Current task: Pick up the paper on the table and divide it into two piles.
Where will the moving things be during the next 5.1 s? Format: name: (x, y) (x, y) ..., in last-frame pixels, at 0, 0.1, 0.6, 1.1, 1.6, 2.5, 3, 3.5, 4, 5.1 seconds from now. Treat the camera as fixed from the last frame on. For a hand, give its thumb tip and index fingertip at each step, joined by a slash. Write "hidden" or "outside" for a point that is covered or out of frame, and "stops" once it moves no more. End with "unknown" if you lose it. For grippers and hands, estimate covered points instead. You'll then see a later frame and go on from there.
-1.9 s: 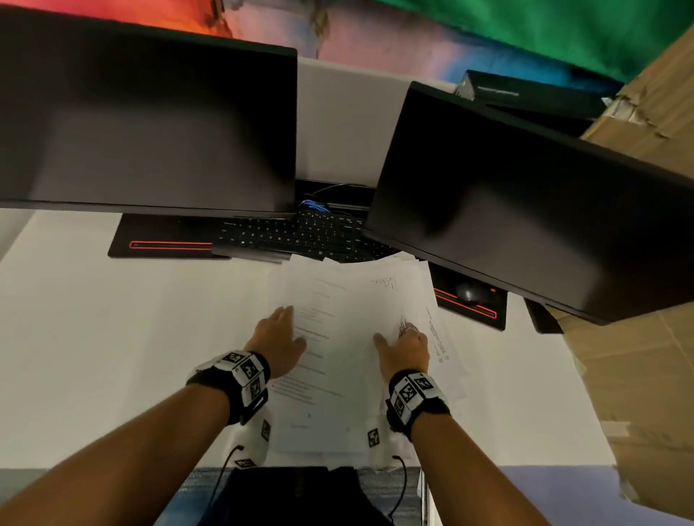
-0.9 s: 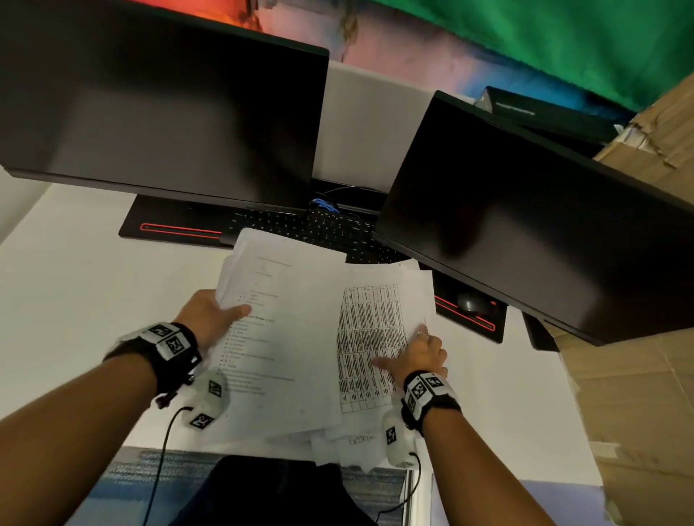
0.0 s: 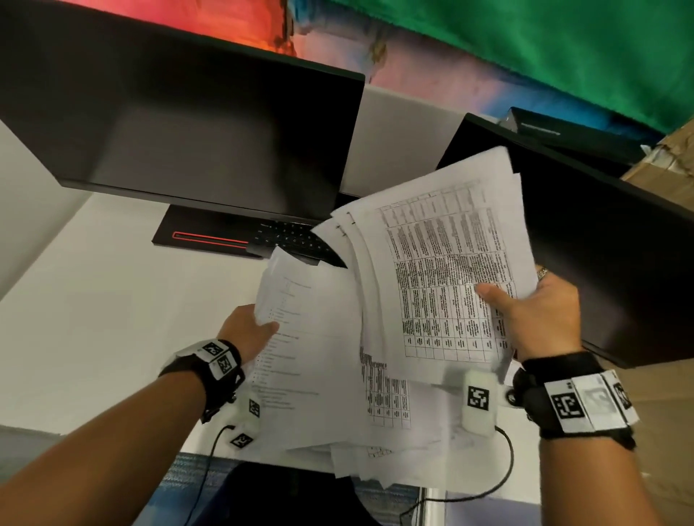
stack of printed white paper: (307, 349) (304, 350) (296, 353) (303, 368) (315, 361) (276, 345) (276, 344) (272, 348) (293, 363) (296, 351)
second stack of printed white paper: (439, 271) (451, 264) (427, 329) (461, 229) (438, 351) (390, 358) (387, 357) (380, 340) (415, 262) (404, 344)
left hand: (276, 322)/(272, 318) (270, 320)/(267, 317) (264, 323)/(266, 326) (274, 332)/(272, 323) (274, 315)/(280, 319) (237, 328)/(228, 312) (241, 329)/(236, 313) (237, 331)/(230, 315) (265, 332)/(260, 322) (262, 334)/(254, 319)
right hand: (479, 285)/(493, 275) (483, 284)/(497, 270) (459, 332)/(471, 323) (493, 266)/(515, 237) (380, 342)/(417, 336) (391, 360)/(444, 343) (382, 357)/(432, 351) (400, 339)/(411, 329) (462, 266)/(477, 242) (375, 350)/(423, 339)

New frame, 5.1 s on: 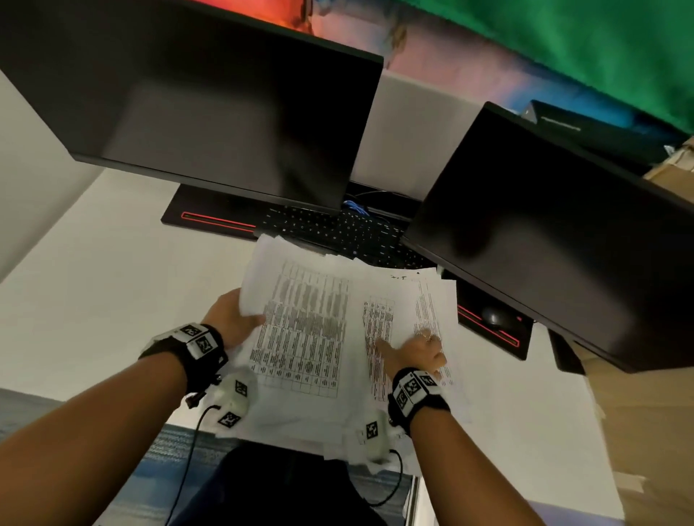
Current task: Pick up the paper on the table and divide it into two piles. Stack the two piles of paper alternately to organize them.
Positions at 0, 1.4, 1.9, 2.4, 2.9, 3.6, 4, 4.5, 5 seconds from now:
stack of printed white paper: (298, 336) (274, 319) (270, 320) (300, 330) (314, 333) (325, 279) (322, 278) (321, 274) (312, 319)
second stack of printed white paper: (407, 336) (388, 348) (386, 349) (428, 247) (350, 428) stops
left hand: (265, 317)/(258, 302) (233, 307)/(230, 289) (231, 309)/(225, 293) (265, 318)/(259, 300) (242, 279)/(264, 312) (263, 283)/(262, 261) (276, 285)/(249, 239) (291, 287)/(279, 270) (275, 322)/(264, 320)
right hand: (377, 340)/(426, 332) (400, 340)/(409, 344) (384, 351)/(441, 324) (466, 254)/(485, 243) (388, 318)/(405, 296) (354, 293)/(383, 284) (360, 282)/(384, 253) (355, 296)/(370, 288) (379, 336)/(405, 328)

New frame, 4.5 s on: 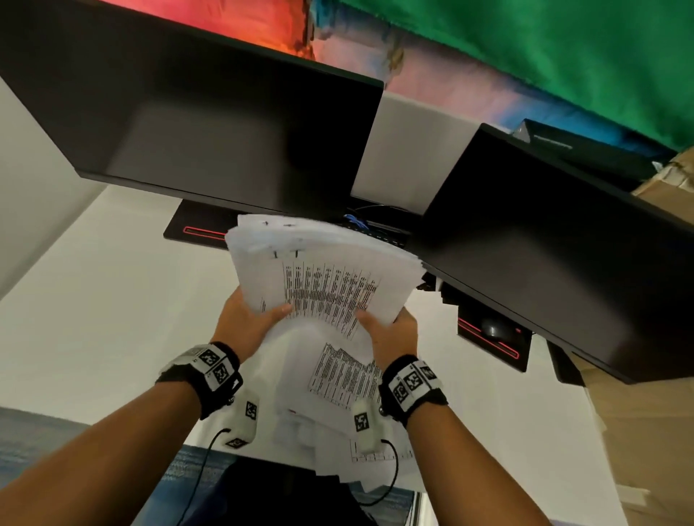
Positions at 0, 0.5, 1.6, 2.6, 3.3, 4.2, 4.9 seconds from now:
stack of printed white paper: (323, 287) (313, 332) (274, 334) (251, 350) (282, 340) (268, 347) (275, 351)
second stack of printed white paper: (347, 390) (347, 390) (387, 367) (338, 306) (398, 358) (387, 361) (443, 249)
left hand: (294, 301)/(281, 284) (277, 336)/(266, 334) (228, 331)/(220, 315) (233, 309)/(233, 320) (245, 328)/(239, 315) (223, 337)/(221, 321) (230, 346)/(228, 327)
right hand: (357, 309)/(371, 301) (380, 349)/(406, 341) (394, 357)/(435, 343) (379, 290)/(392, 272) (351, 342)/(365, 328) (402, 358)/(439, 345) (446, 264)/(462, 243)

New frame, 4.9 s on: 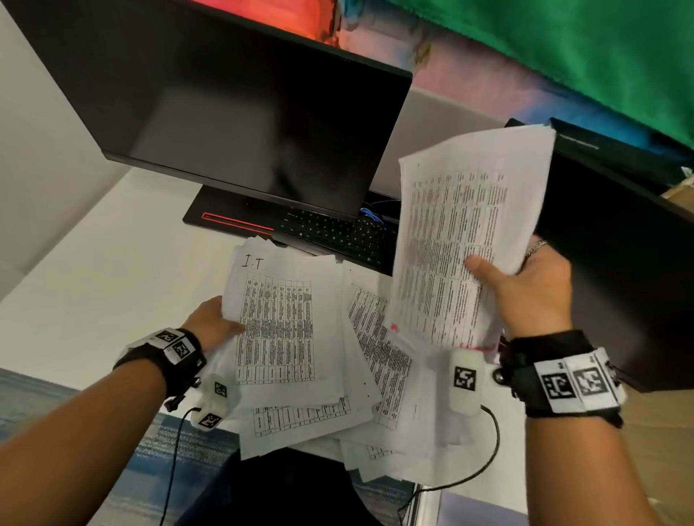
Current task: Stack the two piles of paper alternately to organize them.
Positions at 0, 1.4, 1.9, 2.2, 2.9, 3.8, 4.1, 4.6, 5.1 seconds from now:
stack of printed white paper: (287, 338) (298, 267) (306, 270) (310, 278) (282, 337) (304, 340) (292, 343) (289, 337) (288, 338)
second stack of printed white paper: (464, 244) (354, 376) (354, 376) (354, 376) (395, 355) (410, 346) (410, 346) (400, 359) (396, 347)
left hand: (245, 331)/(242, 312) (248, 269)/(246, 259) (280, 286)/(247, 250) (280, 284)/(270, 276) (249, 317)/(237, 322) (242, 295)/(248, 319) (251, 328)/(243, 319) (250, 322)/(241, 313) (249, 322)/(243, 310)
right hand: (466, 259)/(483, 238) (340, 268)/(348, 255) (341, 288)/(368, 261) (340, 291)/(359, 277) (394, 351)/(443, 350) (369, 320)/(388, 306) (372, 337)/(397, 326) (410, 360)/(448, 355) (403, 354)/(425, 356)

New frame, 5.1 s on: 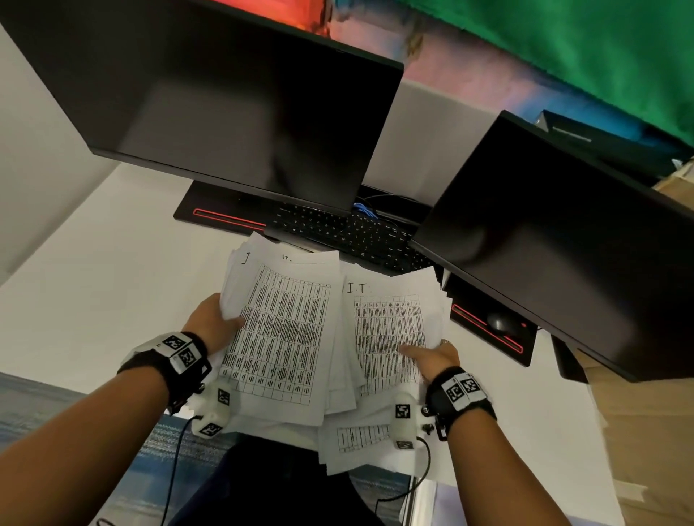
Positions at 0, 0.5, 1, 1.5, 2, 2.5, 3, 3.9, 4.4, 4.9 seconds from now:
stack of printed white paper: (282, 334) (283, 332) (289, 325) (291, 321) (290, 321) (290, 325) (297, 323) (292, 265) (275, 292) (271, 323)
second stack of printed white paper: (390, 342) (426, 226) (403, 322) (403, 322) (401, 330) (439, 279) (395, 338) (395, 338) (395, 338) (380, 340)
left hand: (243, 318)/(236, 307) (244, 320)/(236, 308) (247, 301)/(246, 313) (259, 308)/(244, 308) (250, 314)/(239, 308) (249, 321)/(242, 305) (261, 296)/(244, 306) (244, 277)/(219, 246) (241, 278)/(231, 287) (237, 309)/(223, 320)
right hand: (397, 348)/(420, 350) (440, 254)/(457, 227) (350, 312)/(373, 301) (339, 321)/(359, 303) (378, 340)/(395, 343) (477, 290)/(489, 292) (339, 326)/(366, 307) (318, 279)/(345, 245) (396, 353)/(450, 350) (399, 343)/(414, 342)

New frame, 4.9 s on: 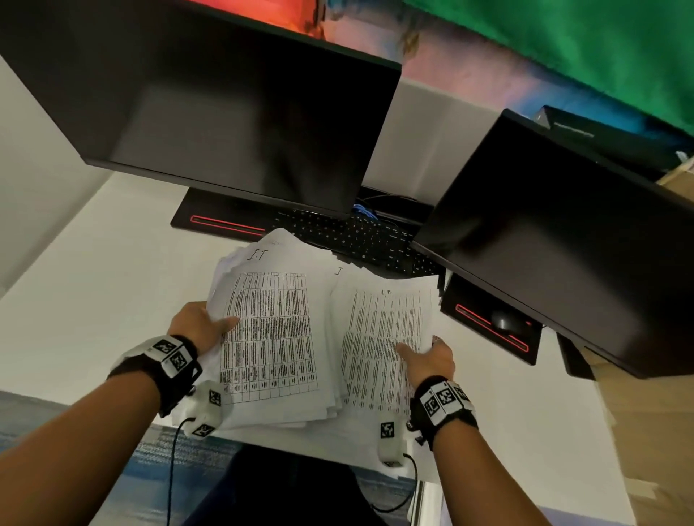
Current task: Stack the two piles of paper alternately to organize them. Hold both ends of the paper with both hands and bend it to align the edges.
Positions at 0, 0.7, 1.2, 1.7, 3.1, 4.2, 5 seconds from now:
stack of printed white paper: (273, 331) (266, 343) (292, 333) (294, 333) (300, 375) (333, 345) (375, 313)
second stack of printed white paper: (385, 347) (414, 236) (404, 341) (398, 348) (392, 283) hidden hidden
left hand: (238, 317)/(224, 329) (242, 320)/(235, 324) (250, 331)/(246, 328) (249, 332)/(239, 318) (276, 333)/(270, 325) (305, 299)/(285, 295) (324, 280)/(326, 261)
right hand: (403, 347)/(418, 345) (463, 243)/(483, 211) (357, 327)/(382, 314) (408, 346)/(451, 346) (429, 282)/(445, 257) (376, 331)/(407, 314) (414, 310)/(429, 291)

